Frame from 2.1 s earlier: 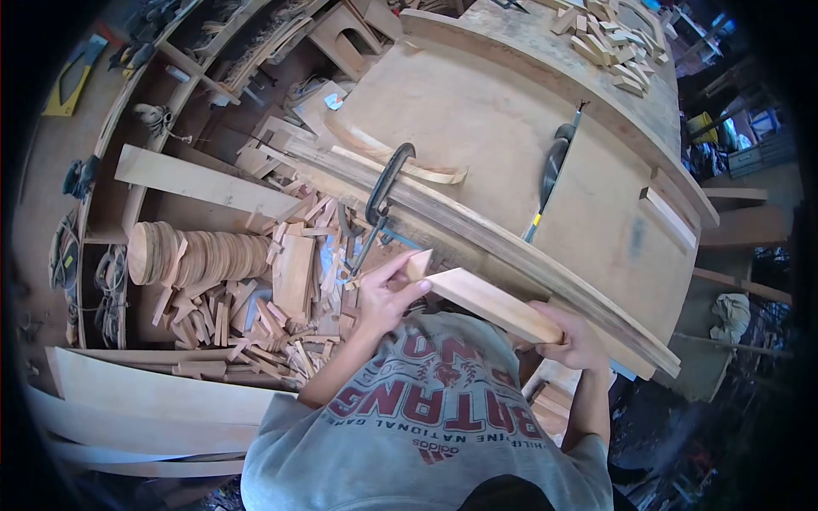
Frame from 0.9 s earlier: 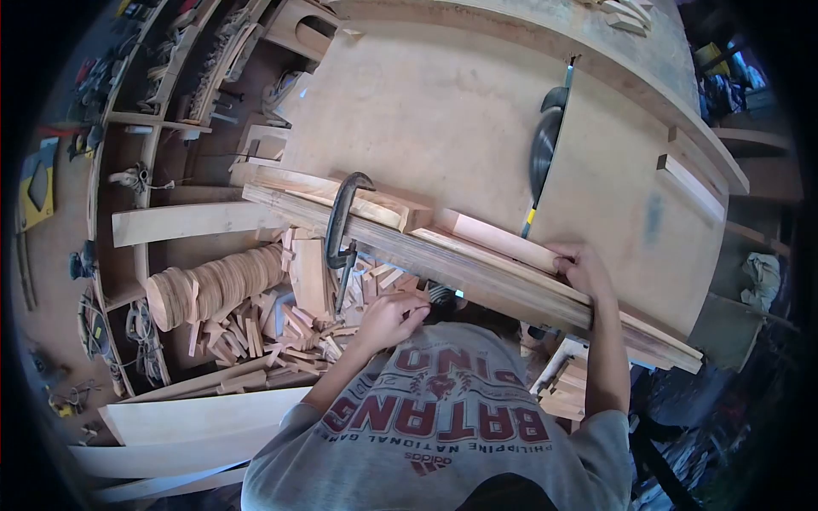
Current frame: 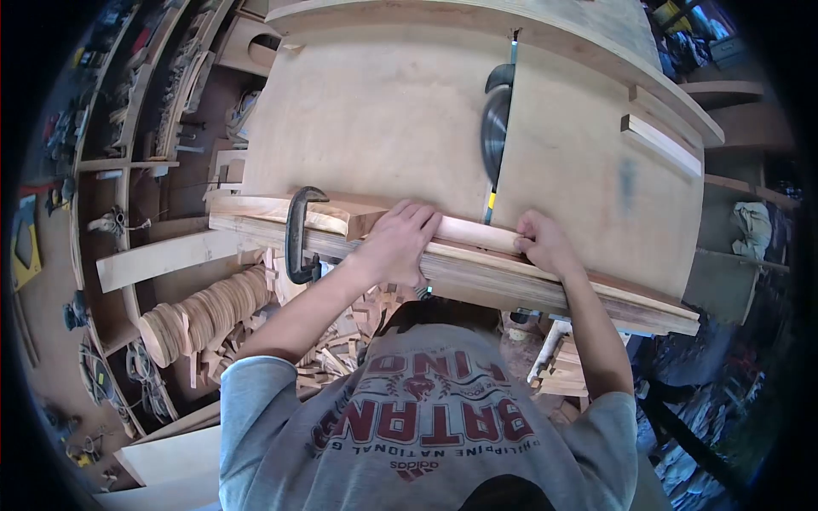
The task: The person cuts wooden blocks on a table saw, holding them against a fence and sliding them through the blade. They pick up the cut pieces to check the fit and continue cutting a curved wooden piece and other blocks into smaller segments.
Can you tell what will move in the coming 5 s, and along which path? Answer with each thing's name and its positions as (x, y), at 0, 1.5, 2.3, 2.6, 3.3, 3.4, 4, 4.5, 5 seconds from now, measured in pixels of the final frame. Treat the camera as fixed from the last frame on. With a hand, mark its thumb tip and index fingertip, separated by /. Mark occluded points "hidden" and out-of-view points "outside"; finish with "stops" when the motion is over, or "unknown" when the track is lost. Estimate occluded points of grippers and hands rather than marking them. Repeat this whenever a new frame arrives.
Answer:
curved wooden block: (467, 234) (497, 237) (502, 307) (460, 324) (438, 331) (427, 322) (401, 320) (431, 313) (486, 231)
left hand: (422, 280)/(440, 212) (412, 309)/(410, 289) (398, 301)/(413, 300) (375, 321)/(386, 316) (349, 319)/(353, 317) (335, 307)/(339, 304) (318, 305)/(321, 295) (347, 285)/(357, 282) (417, 312)/(420, 306)
right hand: (518, 238)/(524, 229) (548, 253)/(546, 241) (569, 323)/(562, 280) (520, 347)/(510, 306) (502, 350)/(496, 316) (490, 343)/(487, 310) (460, 350)/(462, 315) (483, 349)/(498, 314) (526, 231)/(524, 219)

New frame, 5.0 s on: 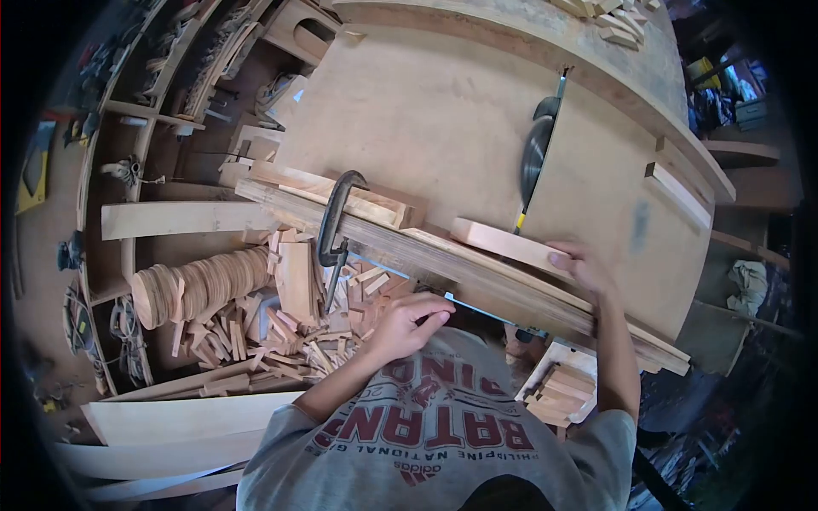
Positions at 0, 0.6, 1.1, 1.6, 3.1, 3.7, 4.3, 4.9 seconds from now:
curved wooden block: (514, 248) (485, 239) (488, 239) (494, 246) (489, 252) (487, 247) (510, 196) (529, 152)
plywood crosscut sled: (492, 166) (492, 166) (492, 166) (492, 166) (502, 168) (501, 168) (516, 127) (531, 98)
left hand: (446, 312)/(449, 306) (448, 300)/(447, 295) (462, 286)/(478, 216) (445, 280)/(474, 228) (431, 281)/(451, 233) (428, 271)/(443, 236) (450, 217)/(466, 184) (471, 168)/(486, 140)
right hand: (551, 254)/(549, 242) (534, 255)/(531, 237) (532, 257)/(530, 242) (534, 263)/(540, 247) (559, 320)/(581, 300) (561, 318)/(581, 294) (583, 272)/(602, 246) (600, 228)/(617, 203)

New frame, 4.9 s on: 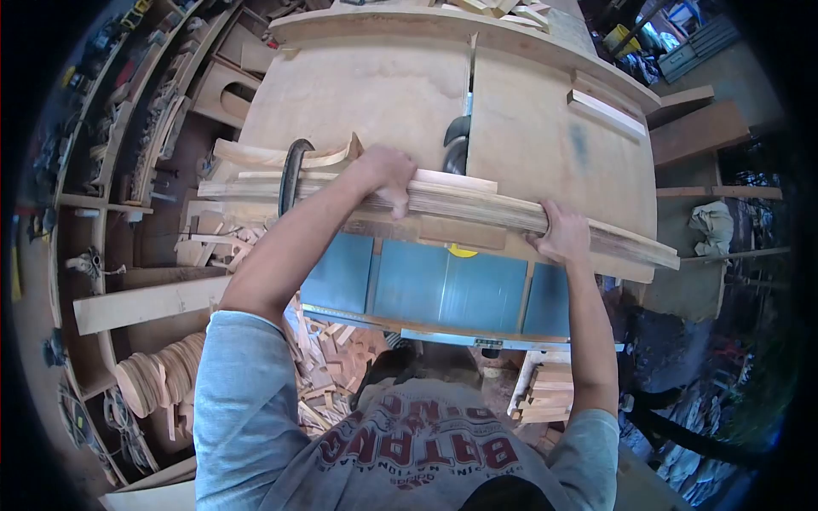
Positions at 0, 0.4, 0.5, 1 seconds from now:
plywood crosscut sled: (441, 121) (449, 110) stops
left hand: (387, 212)/(398, 180) (394, 196)/(408, 161) stops
right hand: (531, 232)/(543, 202) (453, 305)/(453, 294) (392, 360)/(390, 352) (377, 355)/(368, 343)

